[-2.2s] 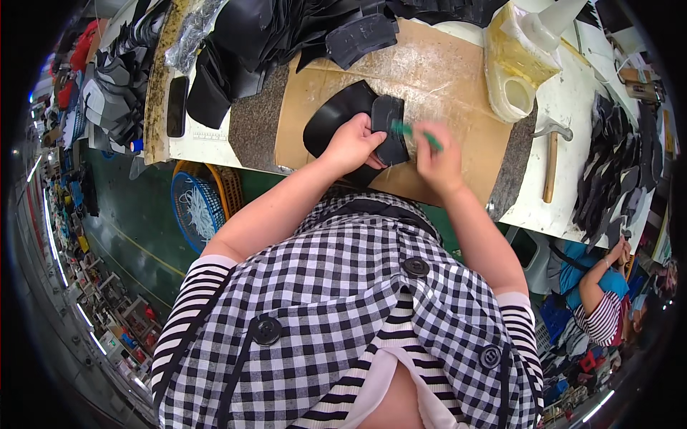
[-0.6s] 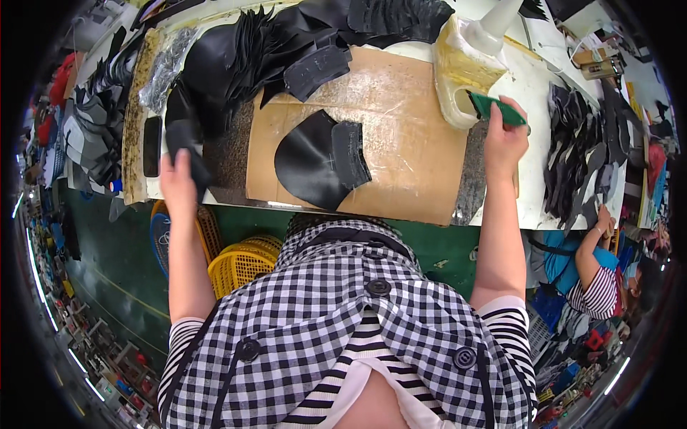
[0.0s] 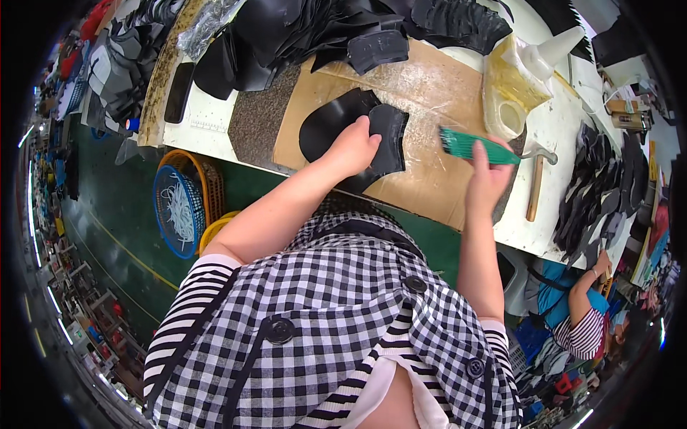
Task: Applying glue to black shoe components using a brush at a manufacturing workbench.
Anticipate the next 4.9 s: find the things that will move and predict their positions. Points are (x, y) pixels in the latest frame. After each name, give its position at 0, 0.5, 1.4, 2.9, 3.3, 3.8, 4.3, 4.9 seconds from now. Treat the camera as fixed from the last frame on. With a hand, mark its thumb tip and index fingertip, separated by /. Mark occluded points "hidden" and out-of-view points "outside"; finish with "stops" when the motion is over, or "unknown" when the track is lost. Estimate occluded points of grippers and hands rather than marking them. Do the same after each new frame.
green glue brush: (478, 147) (425, 120) (450, 159) (438, 144) (399, 166) (411, 174) (402, 107) (435, 166)
black leather shoe upper: (217, 70) (217, 70) (217, 70) (342, 140) (337, 139) (335, 143) (336, 138) (341, 145)
left hand: (379, 136)/(367, 133) (379, 141)/(366, 135) (243, 73)/(246, 74) (369, 135)/(356, 128) (366, 145)/(355, 137) (365, 144)/(354, 135) (365, 144)/(355, 135) (234, 53)/(222, 55)
right hand: (479, 144)/(491, 138) (420, 121)/(425, 112) (447, 158)/(453, 144) (431, 140)/(440, 129) (402, 160)/(402, 152) (409, 175)/(415, 164) (404, 115)/(407, 106) (434, 166)/(444, 154)

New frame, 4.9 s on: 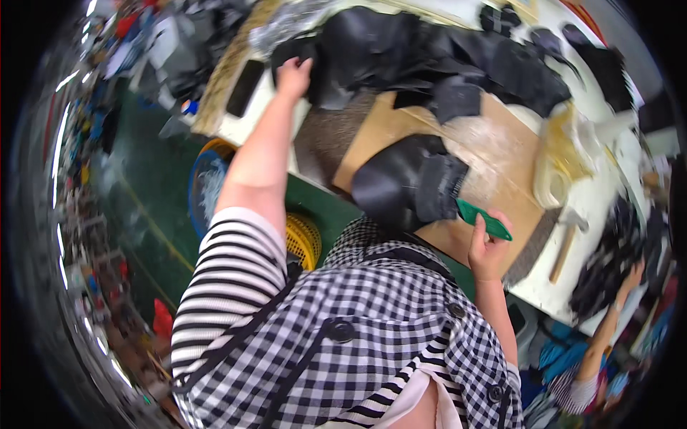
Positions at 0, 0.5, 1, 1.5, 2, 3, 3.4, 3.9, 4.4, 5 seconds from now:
green glue brush: (483, 220) (566, 193) (479, 196) (459, 173) (463, 161) (490, 207) (490, 207) (438, 206) (444, 210) (449, 231)
black leather shoe upper: (295, 59) (322, 143) (395, 182) (391, 179) (391, 177) (392, 187) hidden hidden hidden hidden
black leather shoe upper: hidden hidden (355, 39) hidden hidden (357, 40) (381, 191) (380, 185) stops
left hand: (308, 62)/(295, 60) (315, 119)/(303, 106) (423, 176)/(410, 167) (418, 190)/(412, 174) (420, 189)/(413, 173) (404, 37)/(382, 35) (411, 182)/(401, 169) (410, 179)/(400, 179) stops
right hand: (482, 220)/(493, 211) (570, 192)/(576, 190) (481, 187)/(488, 180) (457, 177)/(463, 167) (465, 160)/(471, 150) (491, 202)/(501, 193) (490, 203)/(500, 196) (439, 194)/(441, 185) (441, 206)/(443, 200) (445, 225)/(449, 218)

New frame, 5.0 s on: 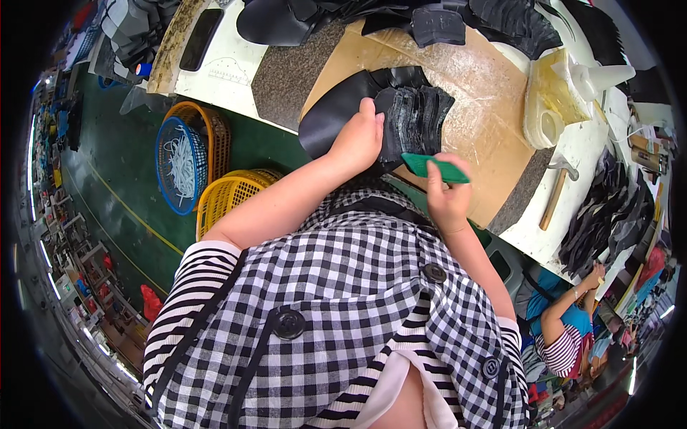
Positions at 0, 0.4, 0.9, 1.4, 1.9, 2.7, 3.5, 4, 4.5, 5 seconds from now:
green glue brush: (434, 168) (456, 139) (494, 166) (495, 171) (494, 176) (497, 170) (498, 167) (562, 171) (566, 156) (469, 130)
batch of black shoe uppers: (384, 110) (384, 116) (395, 130) outside outside outside stops
black leather shoe upper: (348, 122) (356, 136) (364, 142) hidden hidden hidden hidden hidden hidden hidden
stack of black leather shoe uppers: outside outside outside outside outside outside (317, 21) (318, 39) stops
black leather shoe upper: hidden hidden hidden hidden hidden hidden outside (361, 64) (413, 128) (415, 129)
left hand: (383, 115)/(370, 114) (384, 104)/(383, 64) (389, 131)/(396, 105) outside outside outside (349, 42)/(332, 20) (362, 76)/(356, 62) (426, 124)/(416, 120) (426, 124)/(414, 118)
right hand: (428, 162)/(433, 154) (448, 138)/(455, 130) (496, 163)/(505, 159) (501, 169)/(508, 167) (498, 175)/(506, 174) (504, 168)/(509, 165) (502, 165)/(508, 162) (561, 166)/(572, 168) (566, 148)/(573, 149) (471, 117)/(479, 110)

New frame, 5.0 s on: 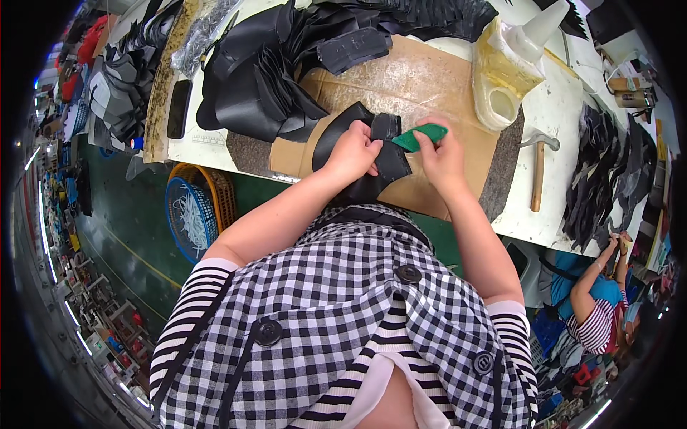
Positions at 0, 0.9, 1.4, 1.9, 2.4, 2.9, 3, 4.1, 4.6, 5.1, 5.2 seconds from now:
green glue brush: (420, 136) (426, 145) (494, 141) (443, 142) (419, 175) (411, 124) (413, 104) (515, 105) (462, 134) (397, 116) (398, 135)
black leather shoe upper: (250, 99) (250, 99) (304, 142) (355, 149) (351, 150) (353, 151) (353, 150) (355, 153) hidden hidden hidden
black leather shoe upper: hidden hidden hidden (248, 104) (248, 104) (248, 104) (248, 104) (250, 103) (348, 152) (345, 157) (343, 158)
left hand: (382, 142)/(371, 139) (278, 101)/(260, 97) (323, 139)/(318, 133) (383, 142)/(372, 138) (379, 146)/(365, 140) (379, 147)/(363, 138) (380, 148)/(364, 139) (259, 97)/(249, 94) (374, 142)/(363, 130) (369, 150)/(355, 138) (368, 149)/(353, 135)
right hand: (419, 123)/(424, 114) (425, 144)/(431, 135) (491, 136)/(501, 129) (440, 138)/(450, 130) (417, 168)/(418, 161) (413, 121)/(420, 113) (409, 107)/(416, 99) (520, 100)/(528, 98) (460, 126)/(469, 120) (401, 121)/(402, 112) (400, 129)/(400, 120)

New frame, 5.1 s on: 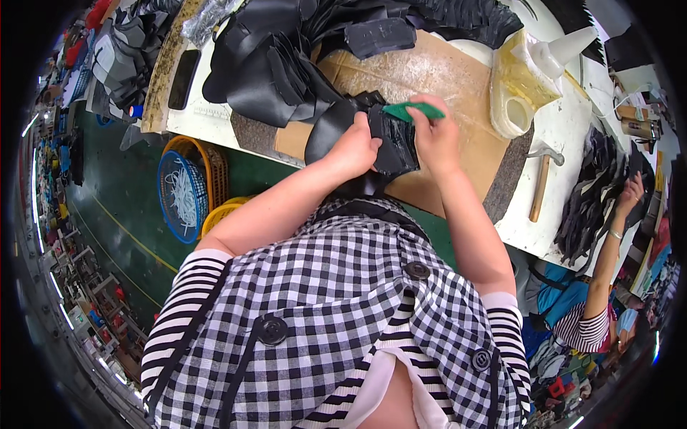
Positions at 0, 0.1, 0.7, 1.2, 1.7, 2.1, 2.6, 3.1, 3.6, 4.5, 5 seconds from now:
green glue brush: (413, 110) (412, 129) (457, 153) (466, 153) (459, 151) (432, 133) (417, 121) (415, 156) (416, 133) (412, 151) (413, 152)
black leather shoe upper: (263, 86) (263, 86) (263, 86) (269, 75) (340, 146) (356, 149) (351, 146) (350, 147) (350, 146) (350, 153) hidden
black leather shoe upper: hidden hidden hidden hidden (264, 88) (264, 88) (264, 88) (264, 88) (264, 88) (245, 88) (334, 145)
left hand: (379, 140)/(366, 127) (378, 140)/(364, 124) (377, 134)/(365, 115) (300, 66)/(284, 71) (355, 130)/(351, 119) (377, 146)/(373, 128) (384, 150)/(367, 126) (378, 148)/(366, 127) (378, 149)/(364, 124) (241, 79)/(241, 78) (370, 138)/(359, 132)
right hand: (417, 116)/(419, 107) (415, 124)/(416, 114) (459, 149)/(468, 140) (469, 149)/(479, 141) (461, 147)/(470, 136) (429, 129)/(443, 120) (415, 126)/(420, 118) (418, 150)/(417, 143) (418, 128)/(423, 117) (410, 149)/(410, 141) (411, 151)/(412, 142)

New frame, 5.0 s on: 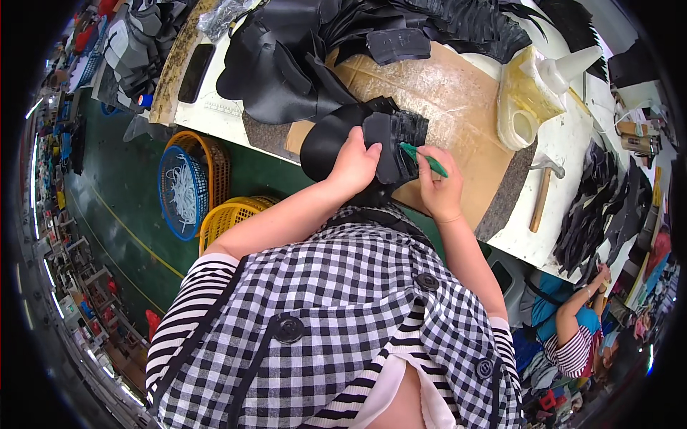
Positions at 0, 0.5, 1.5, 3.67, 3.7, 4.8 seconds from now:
green glue brush: (423, 159) (403, 148) (411, 169) (483, 181) (485, 181) (546, 151)
left hand: (380, 143)/(369, 137) (382, 158)/(368, 146) (380, 160)/(367, 145) outside outside (289, 95)/(283, 77)
right hand: (421, 157)/(423, 149) (404, 151)/(403, 145) (413, 164)/(414, 157) (489, 177)/(495, 175) (490, 177)/(496, 175) (547, 146)/(554, 143)

